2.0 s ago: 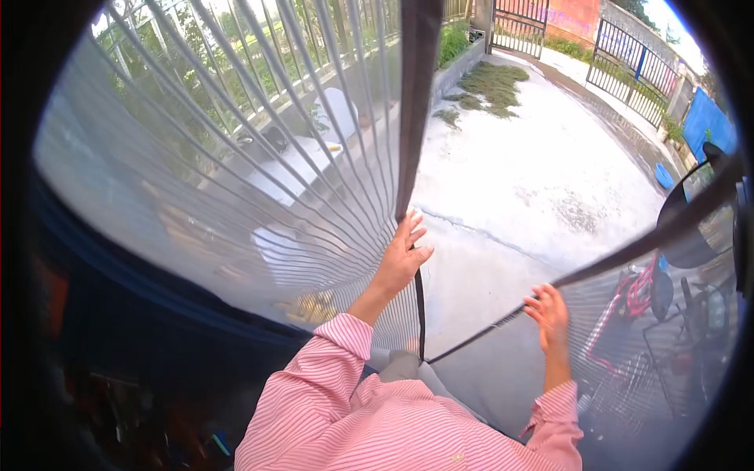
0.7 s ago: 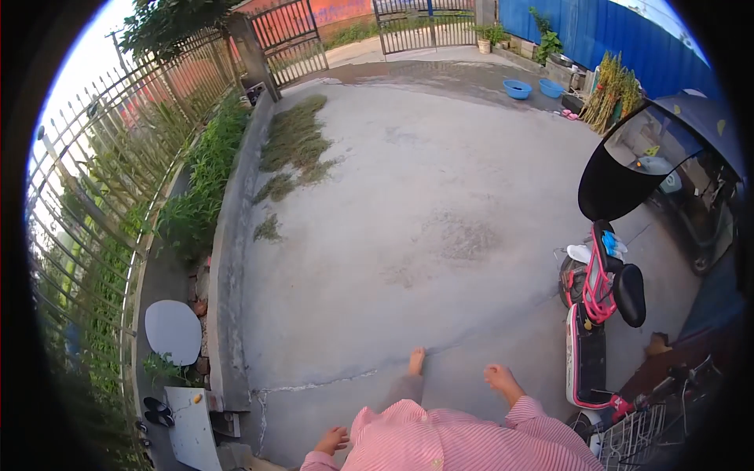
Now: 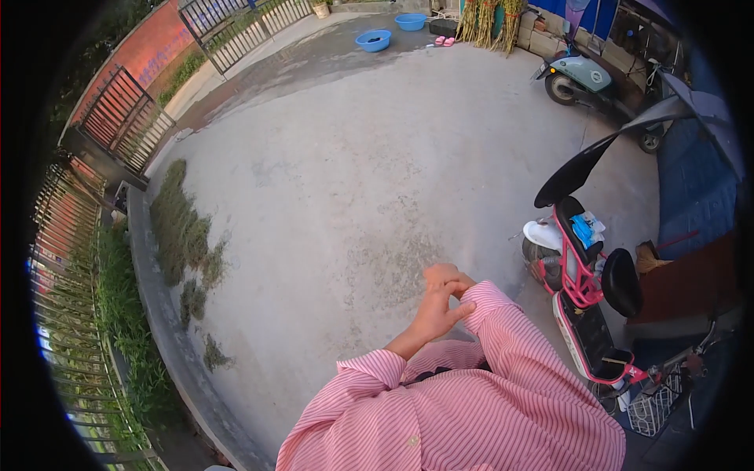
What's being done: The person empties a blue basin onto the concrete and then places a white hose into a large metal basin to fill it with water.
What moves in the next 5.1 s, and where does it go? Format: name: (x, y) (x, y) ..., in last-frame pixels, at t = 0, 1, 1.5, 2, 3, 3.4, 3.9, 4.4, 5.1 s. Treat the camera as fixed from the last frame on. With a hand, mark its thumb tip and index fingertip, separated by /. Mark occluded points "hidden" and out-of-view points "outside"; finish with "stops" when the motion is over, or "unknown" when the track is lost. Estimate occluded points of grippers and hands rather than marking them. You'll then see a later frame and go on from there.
left hand: (469, 301)/(465, 289) (402, 113)/(413, 107) (404, 47)/(412, 45) (417, 29)/(418, 42) (454, 6)/(453, 6) outside outside outside/(440, 1) (411, 12)/(413, 15)
right hand: (433, 289)/(436, 287) (391, 156)/(392, 157) (376, 101)/(377, 103) (380, 76)/(381, 78) (485, 20)/(485, 22) (500, 14)/(499, 15) (489, 4)/(487, 4) (473, 10)/(473, 12) (466, 13)/(466, 15)

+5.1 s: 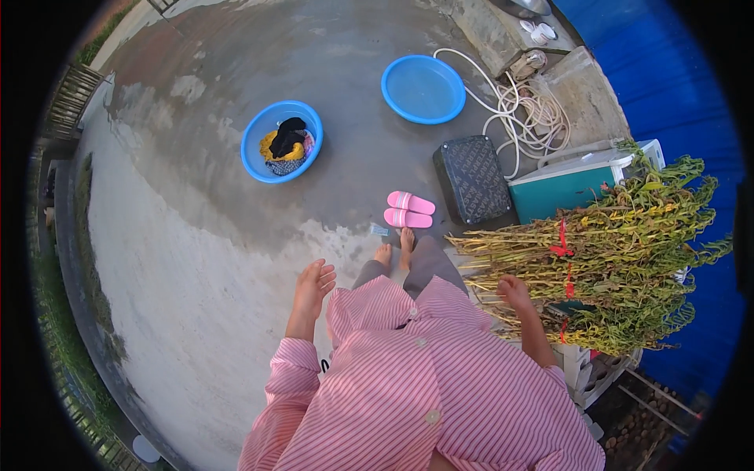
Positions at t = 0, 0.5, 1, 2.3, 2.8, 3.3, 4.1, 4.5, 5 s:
left hand: (317, 264)/(324, 262) (307, 279)/(314, 274) (420, 145)/(420, 138) (557, 45)/(554, 43) (549, 50)/(547, 74) outside/(514, 31) outside outside outside
right hand: (500, 283)/(499, 281) (482, 241)/(479, 240) (395, 97)/(396, 100) (417, 48)/(417, 51) outside outside outside outside outside

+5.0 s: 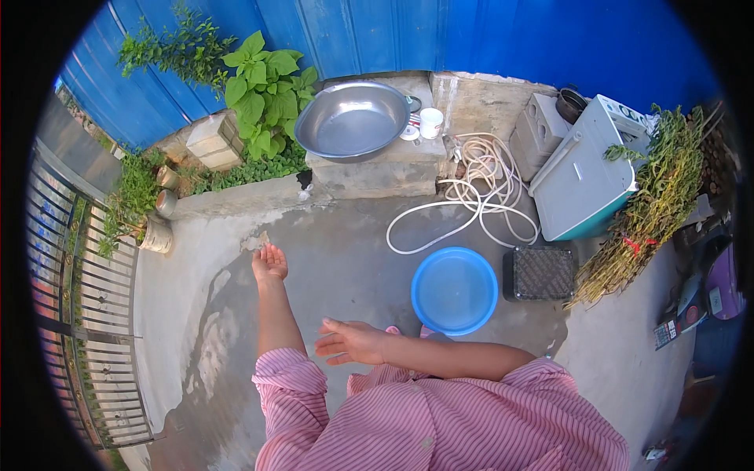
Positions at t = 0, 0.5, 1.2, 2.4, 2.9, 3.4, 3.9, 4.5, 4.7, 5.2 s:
glass lid with teal knob: (412, 104) (412, 104) (412, 104) (412, 104) (412, 104) (412, 104) (412, 104) (416, 98) (432, 101) (430, 123)
left hand: (254, 249)/(263, 245) (340, 256)/(334, 251) (356, 283)/(350, 274) (363, 169)/(364, 169) (339, 228)/(339, 230) (355, 199)/(354, 205) (413, 179)/(412, 186) (430, 155)/(432, 163) (427, 154)/(430, 162) (421, 147)/(420, 158)
right hand: (323, 331)/(315, 351) (334, 326)/(333, 314) (336, 371)/(333, 358) (404, 213)/(373, 227) (425, 190)/(424, 195) (441, 132)/(441, 132) (414, 117)/(417, 118) (423, 102)/(427, 104) (438, 110)/(442, 110) (437, 136)/(439, 132)

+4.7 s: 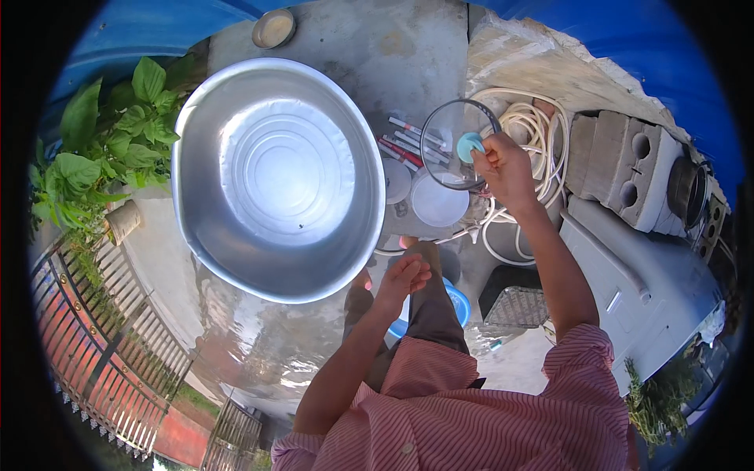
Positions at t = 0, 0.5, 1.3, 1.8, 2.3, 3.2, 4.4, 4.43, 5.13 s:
glass lid with teal knob: (461, 144) (439, 200) (456, 117) (439, 68) (451, 69) stops
small white plastic tub: (439, 198) (439, 198) (450, 120) (431, 71) (441, 74) stops
left hand: (414, 264)/(419, 259) (407, 238)/(405, 232) (412, 124)/(415, 125) (388, 77)/(380, 81) (396, 282)/(393, 270) (322, 310)/(325, 296) (334, 363)/(333, 349) (333, 362)/(332, 349) (318, 347)/(319, 331)
right hand: (471, 154)/(481, 151) (446, 213)/(455, 199) (483, 113)/(475, 111) (469, 66)/(466, 71) (429, 231)/(427, 230) (412, 318)/(409, 315) (342, 369)/(342, 366) (338, 370)/(339, 367) (321, 385)/(321, 381)

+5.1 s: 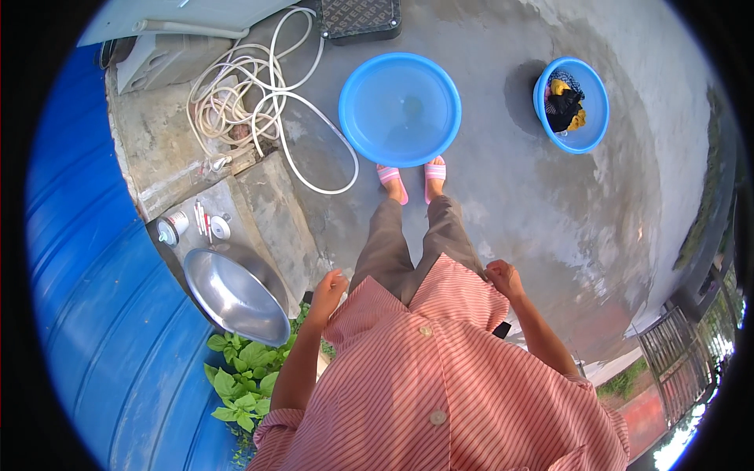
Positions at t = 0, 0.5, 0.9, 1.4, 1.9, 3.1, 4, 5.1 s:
blue plastic basin with printed bottom: (399, 110) (399, 110) (399, 110) (399, 110) (396, 112) (400, 128) (400, 133) (397, 136)
left hand: (344, 282)/(341, 273) (367, 285)/(370, 285) (420, 311)/(424, 312) (425, 325)/(433, 323) (415, 246)/(408, 235) (456, 245)/(449, 236) (458, 238)/(451, 231) (439, 243)/(434, 235)
right hand: (487, 273)/(489, 268) (481, 260)/(480, 256) (522, 309)/(518, 310) (470, 231)/(467, 224) (407, 73)/(404, 53) (412, 85)/(405, 77) (417, 92)/(413, 84) (428, 111)/(425, 100)

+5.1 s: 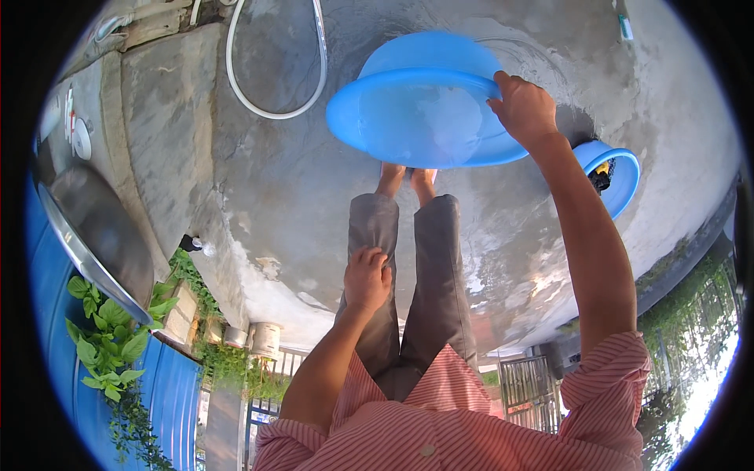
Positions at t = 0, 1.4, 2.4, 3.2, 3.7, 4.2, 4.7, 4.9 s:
blue plastic basin with printed bottom: (429, 104) (481, 151) (348, 282) (310, 298) (412, 318) (446, 342) (467, 346) (461, 313)
left hand: (387, 268)/(385, 257) (344, 272)/(347, 254) (332, 282)/(338, 260) (411, 300)/(413, 281) (476, 354)/(484, 335) (494, 387)/(512, 372) (514, 393)/(539, 378) (539, 356)/(561, 334)
right hand: (495, 102)/(503, 86) (504, 201)/(520, 182) (333, 322)/(325, 321) (302, 345)/(296, 342) (355, 341)/(353, 328) (376, 344)/(372, 334) (396, 356)/(398, 353) (402, 333)/(402, 326)

